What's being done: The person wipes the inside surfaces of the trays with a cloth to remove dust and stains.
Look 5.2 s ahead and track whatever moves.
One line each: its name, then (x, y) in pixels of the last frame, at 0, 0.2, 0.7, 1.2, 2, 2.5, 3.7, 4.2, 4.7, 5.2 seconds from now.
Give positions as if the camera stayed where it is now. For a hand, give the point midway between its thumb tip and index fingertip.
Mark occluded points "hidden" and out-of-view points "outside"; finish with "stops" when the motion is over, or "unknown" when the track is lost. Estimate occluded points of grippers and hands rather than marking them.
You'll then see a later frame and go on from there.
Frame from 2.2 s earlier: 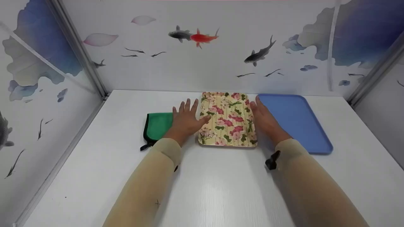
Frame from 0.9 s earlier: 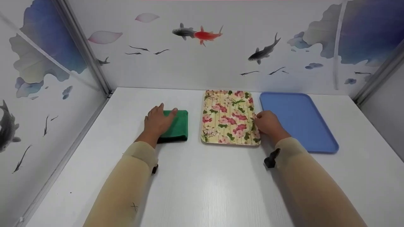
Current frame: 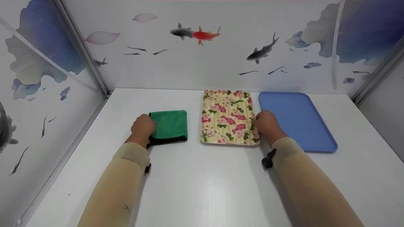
green cloth with black trim: (168, 126) (168, 126) (169, 126) (168, 126) (170, 124) (175, 122) (173, 106) (181, 109) (190, 105) (194, 106)
floral patterned tray: (229, 117) (229, 117) (229, 117) (229, 117) (229, 115) (228, 114) (224, 111) (222, 109) (224, 105) (228, 102)
left hand: (156, 124) (157, 124) (157, 127) (156, 121) (159, 118) (167, 114) (168, 96) (181, 100) (200, 112) (203, 119)
right hand: (260, 123) (259, 124) (259, 123) (259, 122) (257, 118) (254, 114) (253, 113) (250, 110) (253, 109) (255, 107)

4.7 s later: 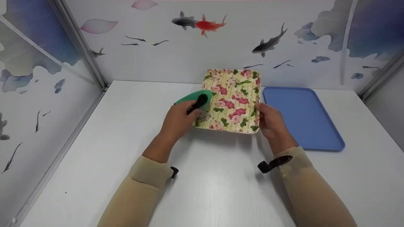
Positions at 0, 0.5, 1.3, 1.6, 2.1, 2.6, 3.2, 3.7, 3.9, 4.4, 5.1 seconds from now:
green cloth with black trim: (193, 101) (198, 101) (200, 106) (203, 107) (213, 108) (232, 111) (232, 112) (228, 107) (225, 103) (208, 95) (207, 94)
left hand: (203, 107) (206, 115) (210, 120) (215, 121) (226, 123) (244, 126) (239, 127) (234, 124) (229, 121) (215, 112) (215, 110)

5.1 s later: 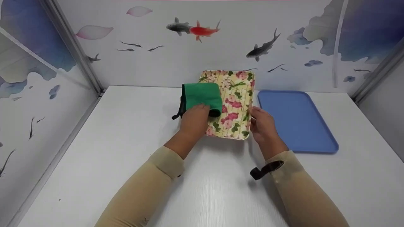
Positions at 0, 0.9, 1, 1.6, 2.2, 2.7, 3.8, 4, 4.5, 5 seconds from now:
green cloth with black trim: (201, 99) (218, 105) (220, 105) (226, 107) (221, 102) (210, 98) (208, 94) (212, 94) (223, 94) (226, 92)
floral patterned tray: (222, 104) (220, 106) (220, 106) (220, 107) (220, 107) (218, 108) (218, 109) (217, 109) (216, 110) (215, 111)
left hand: (210, 114) (229, 119) (231, 119) (236, 123) (224, 119) (214, 113) (222, 106) (227, 105) (238, 103) (241, 110)
right hand: (252, 108) (251, 109) (251, 109) (251, 109) (251, 110) (248, 110) (246, 110) (246, 110) stops

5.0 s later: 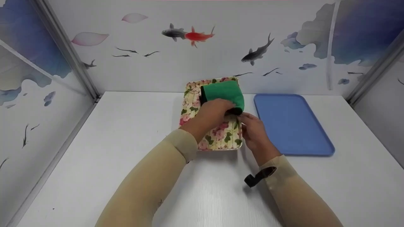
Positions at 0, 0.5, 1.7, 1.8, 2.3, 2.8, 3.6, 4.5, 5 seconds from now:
green cloth with black trim: (222, 96) (218, 91) (189, 90) (186, 90) (185, 91) (199, 96) (220, 103) (205, 100) (192, 99)
left hand: (237, 113) (229, 106) (199, 107) (195, 108) (199, 105) (213, 106) (234, 119) (216, 116) (201, 111)

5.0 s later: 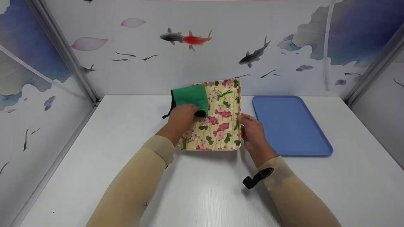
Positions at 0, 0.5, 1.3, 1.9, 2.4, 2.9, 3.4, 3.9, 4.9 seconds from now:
green cloth with black trim: (190, 102) (190, 102) (213, 109) (221, 115) (212, 111) (191, 106) (190, 107) (203, 113) (222, 127)
left hand: (200, 114) (202, 113) (225, 121) (232, 130) (218, 129) (203, 119) (202, 119) (213, 125) (228, 141)

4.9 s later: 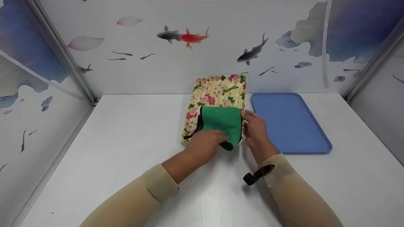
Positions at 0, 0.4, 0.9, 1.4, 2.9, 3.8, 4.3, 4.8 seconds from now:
green cloth with black trim: (221, 125) (209, 120) (193, 119) (184, 119) (170, 115) (164, 108) (160, 106) (161, 107)
floral patterned tray: (215, 110) (215, 110) (214, 110) (214, 110) (213, 113) (189, 117) (181, 119) (176, 120)
left hand: (227, 140) (216, 138) (203, 136) (192, 135) (162, 108) (154, 101) stops
right hand: (247, 112) (247, 112) (245, 112) (245, 112) (243, 113) (217, 116) (208, 118) (204, 119)

